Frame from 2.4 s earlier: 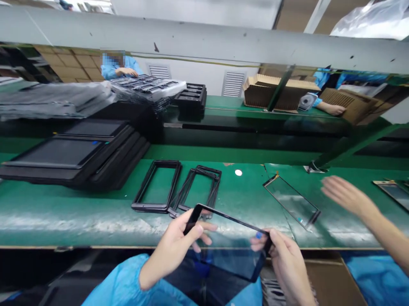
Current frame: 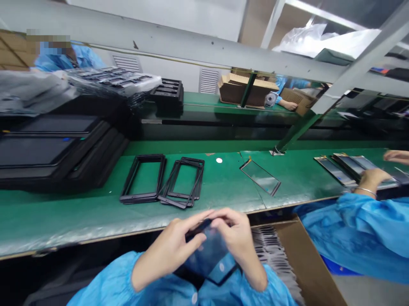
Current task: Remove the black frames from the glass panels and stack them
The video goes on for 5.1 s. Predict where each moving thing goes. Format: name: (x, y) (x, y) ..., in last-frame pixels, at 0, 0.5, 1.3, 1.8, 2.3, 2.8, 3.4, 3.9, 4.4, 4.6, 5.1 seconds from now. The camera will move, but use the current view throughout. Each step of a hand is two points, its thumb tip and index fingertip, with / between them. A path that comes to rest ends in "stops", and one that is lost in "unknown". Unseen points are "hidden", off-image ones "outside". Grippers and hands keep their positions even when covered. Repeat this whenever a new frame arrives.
black-framed glass panel: (211, 249) (208, 224) (203, 228) (146, 151) (87, 98) (90, 106) stops
glass panel with ribbon cable: (260, 177) (260, 177) (260, 177) (260, 177) (260, 177) (260, 177) (244, 204) (227, 209) (221, 210) (219, 210) (214, 205)
black plastic frame: (180, 184) (180, 184) (180, 184) (180, 184) (180, 184) (180, 184) (181, 178) (211, 199) (211, 200) (211, 201) (215, 210)
left hand: (205, 236)/(214, 214) (185, 203)/(182, 194) (211, 199)/(217, 197) (131, 133)/(133, 129) (96, 86)/(92, 83) (165, 147)/(164, 147) (180, 158)/(181, 152) (199, 183)/(200, 171) (196, 187)/(198, 175) stops
right hand: (215, 217)/(212, 218) (238, 205)/(236, 197) (231, 200)/(230, 199) unknown

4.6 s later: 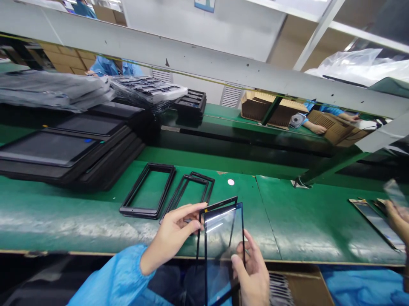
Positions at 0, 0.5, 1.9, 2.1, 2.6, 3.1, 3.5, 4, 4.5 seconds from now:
glass panel with ribbon cable: (224, 256) (217, 248) (218, 238) (221, 250) (233, 251) (229, 269) (220, 241) (228, 241) (224, 246)
black plastic frame: (217, 244) (219, 252) (219, 249) (214, 265) (214, 270) (215, 289) (209, 250) (211, 253) (214, 260)
left hand: (203, 221)/(206, 205) (202, 223)/(205, 205) (203, 220)/(203, 204) (203, 230)/(205, 214) (200, 233)/(204, 219) (212, 255)/(225, 226) (194, 222)/(195, 212) (193, 224)/(191, 212) (207, 230)/(215, 218)
right hand: (233, 253)/(244, 234) (231, 252)/(241, 233) (234, 250)/(244, 230) (245, 234)/(246, 215) (244, 232)/(239, 228) (227, 242)/(219, 235) (252, 232)/(242, 236) (256, 236)/(247, 244) (247, 243)/(244, 238)

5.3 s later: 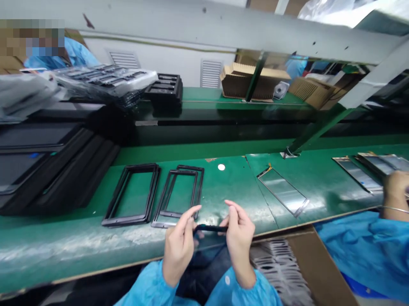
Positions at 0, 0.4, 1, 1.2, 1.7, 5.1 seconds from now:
glass panel with ribbon cable: (210, 242) (201, 244) (191, 264) (193, 268) (199, 258) outside
black plastic frame: (210, 242) (200, 252) (204, 272) (203, 273) (207, 253) hidden
glass panel with ribbon cable: (282, 191) (282, 191) (282, 191) (282, 191) (282, 191) (273, 229)
left hand: (194, 216)/(199, 206) (196, 217)/(201, 213) (191, 226)/(200, 217) (191, 227)/(200, 219) (195, 236)/(200, 214) (171, 168)/(170, 163)
right hand: (230, 204)/(223, 202) (222, 202)/(215, 204) (230, 216)/(221, 237) (229, 220)/(222, 242) (226, 220)/(218, 217) (271, 242)/(271, 230)

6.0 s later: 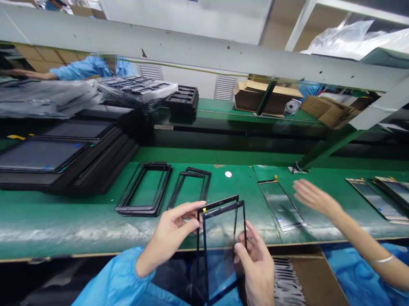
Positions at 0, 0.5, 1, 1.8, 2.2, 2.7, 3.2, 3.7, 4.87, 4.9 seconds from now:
glass panel with ribbon cable: (225, 252) (222, 250) (220, 250) (215, 265) (221, 271) (214, 244) (211, 246) (216, 255) (214, 264) (215, 263)
black plastic frame: (218, 244) (220, 249) (219, 248) (215, 265) (221, 271) (214, 244) (211, 246) (216, 255) (214, 264) (215, 263)
left hand: (202, 220)/(205, 204) (203, 221)/(205, 203) (202, 218)/(204, 200) (199, 234)/(204, 217) (207, 248)/(220, 222) (195, 223)/(197, 209) (195, 225)/(195, 215) (212, 230)/(220, 225) (211, 232)/(216, 228) (211, 232)/(216, 228)
right hand: (236, 241)/(245, 224) (234, 243)/(243, 223) (231, 241)/(242, 222) (242, 225)/(238, 221) (223, 232)/(222, 224) (255, 224)/(247, 233) (254, 228)/(248, 237) (246, 235)/(243, 231) (249, 231)/(238, 246) (249, 231)/(238, 246)

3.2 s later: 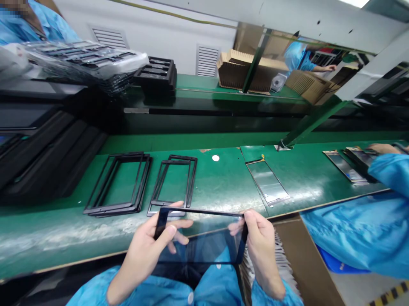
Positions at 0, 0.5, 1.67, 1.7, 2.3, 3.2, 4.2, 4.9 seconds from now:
glass panel with ribbon cable: (199, 236) (204, 244) (204, 253) (204, 252) (205, 256) (207, 202) (216, 215) (208, 217)
black plastic frame: (199, 236) (204, 244) (204, 253) (204, 252) (205, 256) (207, 202) (216, 215) (208, 217)
left hand: (178, 219)/(180, 207) (199, 220)/(208, 213) (197, 223)/(203, 215) (197, 223)/(204, 216) (203, 237)/(216, 222) (187, 216)/(178, 190) (198, 245)/(202, 209) (196, 242)/(201, 206)
right hand: (242, 212)/(237, 220) (234, 219)/(231, 215) (237, 215)/(227, 231) (237, 215)/(227, 230) (212, 227)/(208, 241) (231, 218)/(233, 201) (224, 219)/(235, 197) (218, 216)/(228, 192)

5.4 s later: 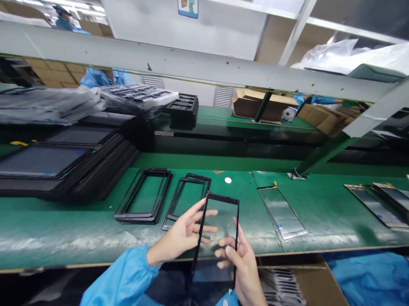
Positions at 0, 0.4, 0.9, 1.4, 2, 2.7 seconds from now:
glass panel with ribbon cable: (215, 245) (212, 250) (230, 234) (233, 242) (236, 248) (225, 244)
black plastic frame: (215, 245) (212, 250) (230, 234) (233, 242) (236, 248) (225, 244)
left hand: (208, 241)/(209, 201) (209, 223)/(209, 199) (200, 233)/(207, 221) (201, 226)/(207, 221) (204, 238)/(210, 226) (204, 244)/(216, 237)
right hand: (227, 243)/(236, 219) (226, 244)/(235, 221) (233, 243)/(243, 229) (234, 252)/(243, 240) (239, 259)/(247, 245) (234, 246)/(249, 226)

